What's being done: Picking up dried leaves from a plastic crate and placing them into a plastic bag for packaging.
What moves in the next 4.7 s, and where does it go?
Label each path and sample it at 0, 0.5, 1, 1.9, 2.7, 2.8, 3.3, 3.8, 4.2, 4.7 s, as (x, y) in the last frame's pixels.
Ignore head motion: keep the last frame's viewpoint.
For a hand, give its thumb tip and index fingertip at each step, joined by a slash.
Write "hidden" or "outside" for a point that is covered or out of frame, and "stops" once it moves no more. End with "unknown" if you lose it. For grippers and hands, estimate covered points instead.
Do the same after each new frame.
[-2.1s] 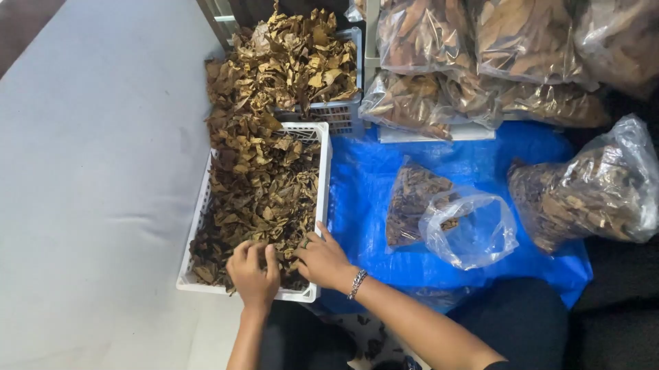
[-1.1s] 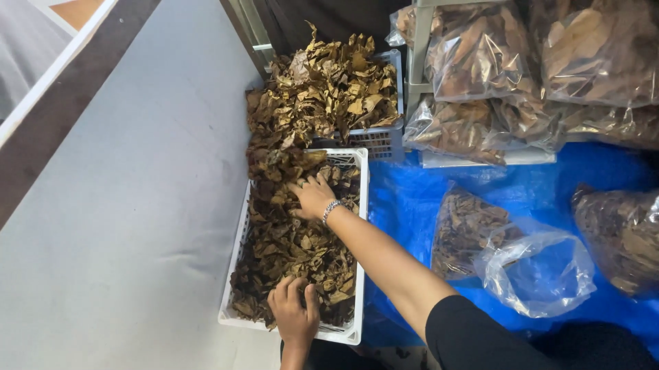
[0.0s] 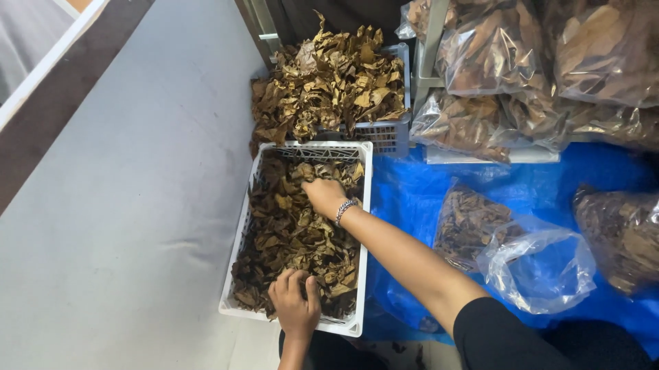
handful of dried leaves: (312, 179) (305, 165) (332, 167) (573, 266) (542, 256) (546, 247) (553, 257) (536, 258) hidden hidden
left hand: (312, 279)/(306, 275) (312, 278)/(306, 273) (315, 276)/(307, 270) (306, 288)/(310, 280) (541, 286)/(504, 261) (516, 275)/(502, 265) (521, 278)/(484, 250) (500, 269)/(495, 262) (490, 260)/(485, 252) (481, 262)/(468, 252)
right hand: (320, 194)/(315, 193) (308, 179)/(304, 163) (322, 181)/(322, 166) (573, 274)/(564, 249) (519, 263)/(518, 260) (521, 257)/(518, 248) (565, 278)/(550, 235) (542, 281)/(532, 261) (575, 277)/(585, 267) (582, 295)/(593, 297)

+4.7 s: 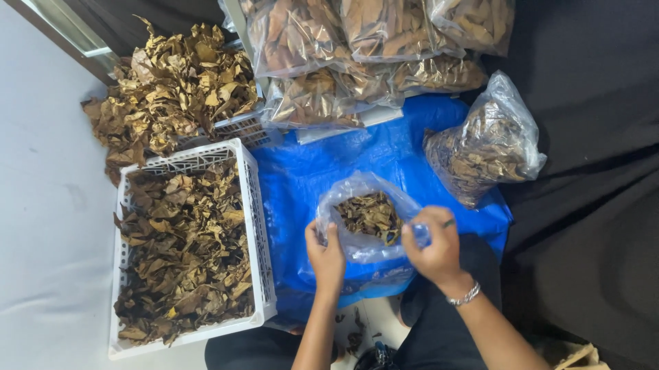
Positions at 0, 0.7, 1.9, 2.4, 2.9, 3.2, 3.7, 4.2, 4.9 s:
open clear plastic bag of leaves: (368, 219) (341, 222) (343, 217) (343, 214) (345, 215) (345, 215) (346, 216) (344, 216) (340, 214)
left hand: (333, 224)/(326, 218) (352, 241)/(310, 238) (338, 239)/(343, 237) (333, 231)/(330, 231) (334, 229)/(335, 231) (333, 229)/(334, 231) (333, 237)/(333, 229) (328, 234)/(337, 232) (314, 231)/(323, 231)
right hand: (403, 224)/(411, 222) (351, 235)/(342, 209) (338, 238)/(332, 200) (342, 241)/(329, 216) (343, 235)/(344, 221) (341, 228)/(345, 221) (347, 229)/(340, 218) (348, 229)/(351, 229) (344, 222)/(347, 222)

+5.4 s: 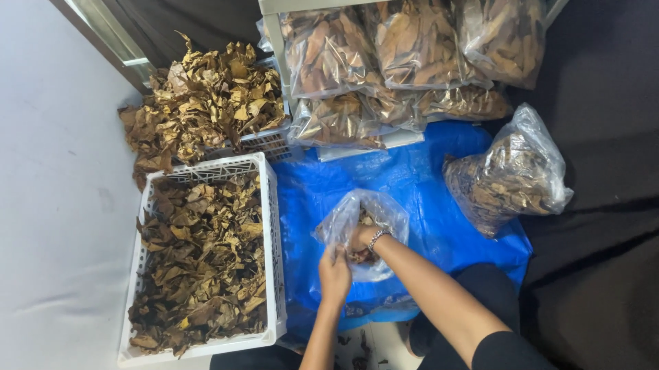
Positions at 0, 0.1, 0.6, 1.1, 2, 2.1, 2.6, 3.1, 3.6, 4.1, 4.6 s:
open clear plastic bag of leaves: (364, 232) (363, 232) (363, 233) (348, 233) (348, 233) (348, 233) (348, 233) (348, 233) (348, 233) (348, 233) (361, 235)
handful of dried leaves: hidden hidden hidden hidden hidden hidden (226, 241) (214, 245) (229, 235) (377, 241) (361, 227)
left hand: (340, 250)/(346, 245) (341, 253)/(347, 247) (339, 251)/(339, 245) (260, 302)/(254, 293) (226, 300)/(225, 295) (226, 300)/(226, 296) (226, 301)/(225, 297) (226, 299)/(224, 296) (225, 299)/(224, 296) (241, 294)/(241, 291) (340, 252)/(317, 235)
right hand: (351, 246)/(359, 246) (351, 244)/(359, 244) (350, 239)/(356, 244) (351, 321)/(348, 312) (238, 264)/(221, 232) (236, 261)/(225, 234) (233, 257)/(230, 253) (223, 252)/(206, 234) (239, 239)/(225, 215) (378, 243)/(366, 222) (357, 232)/(366, 211)

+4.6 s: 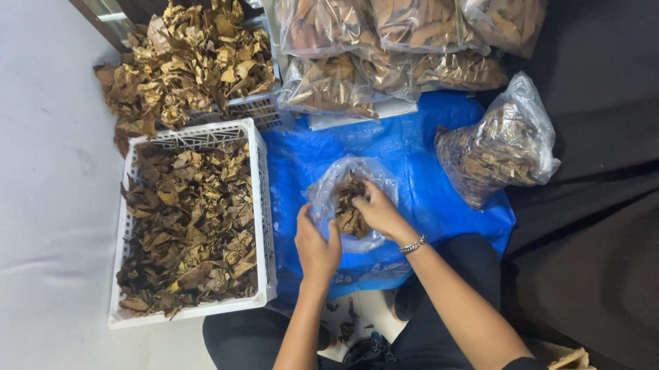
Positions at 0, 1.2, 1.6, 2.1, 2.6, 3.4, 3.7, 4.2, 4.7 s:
left hand: (331, 220)/(308, 203) (341, 218)/(343, 213) (354, 220)/(323, 208) (329, 219)/(333, 213) (332, 209)/(328, 203) (327, 205)/(320, 202) (330, 206)/(323, 204) (344, 212)/(333, 204) (262, 259)/(255, 248)
right hand: (349, 201)/(359, 181) (354, 191)/(342, 200) (345, 221)/(352, 205) (337, 216)/(352, 194) (332, 217)/(344, 198) (339, 212)/(350, 189) (343, 212)/(352, 195) (338, 210)/(351, 190) (351, 220)/(344, 213)

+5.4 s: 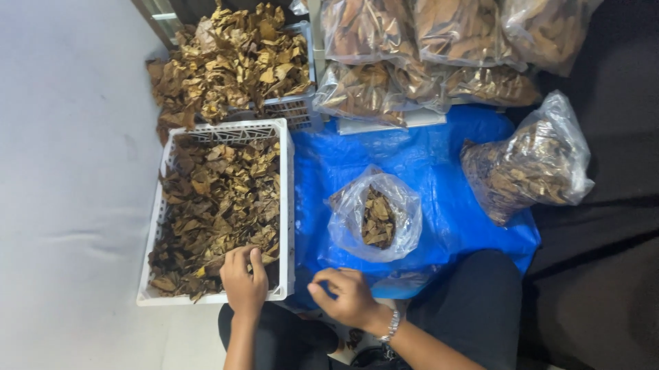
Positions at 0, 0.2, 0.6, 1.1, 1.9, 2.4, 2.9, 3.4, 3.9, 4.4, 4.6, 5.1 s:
handful of dried leaves: hidden hidden hidden (257, 220) (241, 223) (235, 213) (231, 205) (230, 191) (275, 175) (416, 209) (414, 230) (401, 213)
left hand: (255, 252)/(254, 248) (238, 260)/(244, 253) (231, 265)/(234, 257) (232, 263)/(234, 257) (233, 263)/(233, 256) (234, 262)/(233, 256) (236, 261)/(232, 255) (236, 261)/(233, 255) (237, 261)/(234, 255) (238, 262)/(233, 255) (239, 262)/(233, 254) (347, 246)/(330, 227)
right hand: (312, 284)/(315, 284) (280, 273)/(283, 267) (260, 245)/(241, 207) (256, 236)/(257, 235) (243, 223)/(237, 202) (236, 208)/(248, 186) (231, 199)/(253, 181) (231, 189)/(248, 182) (279, 177)/(275, 170) (425, 210)/(416, 203) (430, 232)/(421, 222) (402, 220)/(395, 211)

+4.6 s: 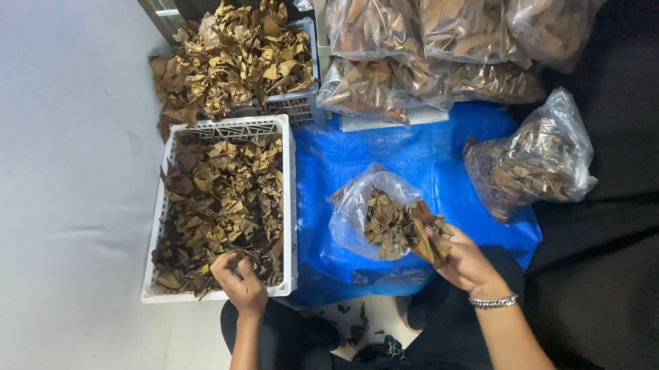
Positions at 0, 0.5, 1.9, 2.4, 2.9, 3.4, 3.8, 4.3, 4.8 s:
open clear plastic bag of leaves: (375, 213) (375, 213) (388, 211) (388, 208) (388, 211) (387, 214) (383, 213) (388, 212) (388, 209)
handful of dried leaves: (417, 230) (404, 214) hidden hidden hidden hidden hidden hidden hidden
left hand: (243, 262)/(236, 254) (351, 245)/(334, 227) (369, 233)/(358, 220) (385, 234)/(360, 220) (367, 229)/(373, 230) (367, 225)/(370, 227) (366, 220)/(360, 226) (377, 230)/(376, 228) (380, 225)/(376, 231)
right hand: (433, 232)/(423, 222) (405, 220)/(398, 211) (376, 232)/(379, 204) (378, 231)/(386, 216) (372, 231)/(389, 213) (370, 227)/(383, 217) (378, 227)/(380, 212) (373, 223)/(374, 217) (369, 219)/(372, 220)

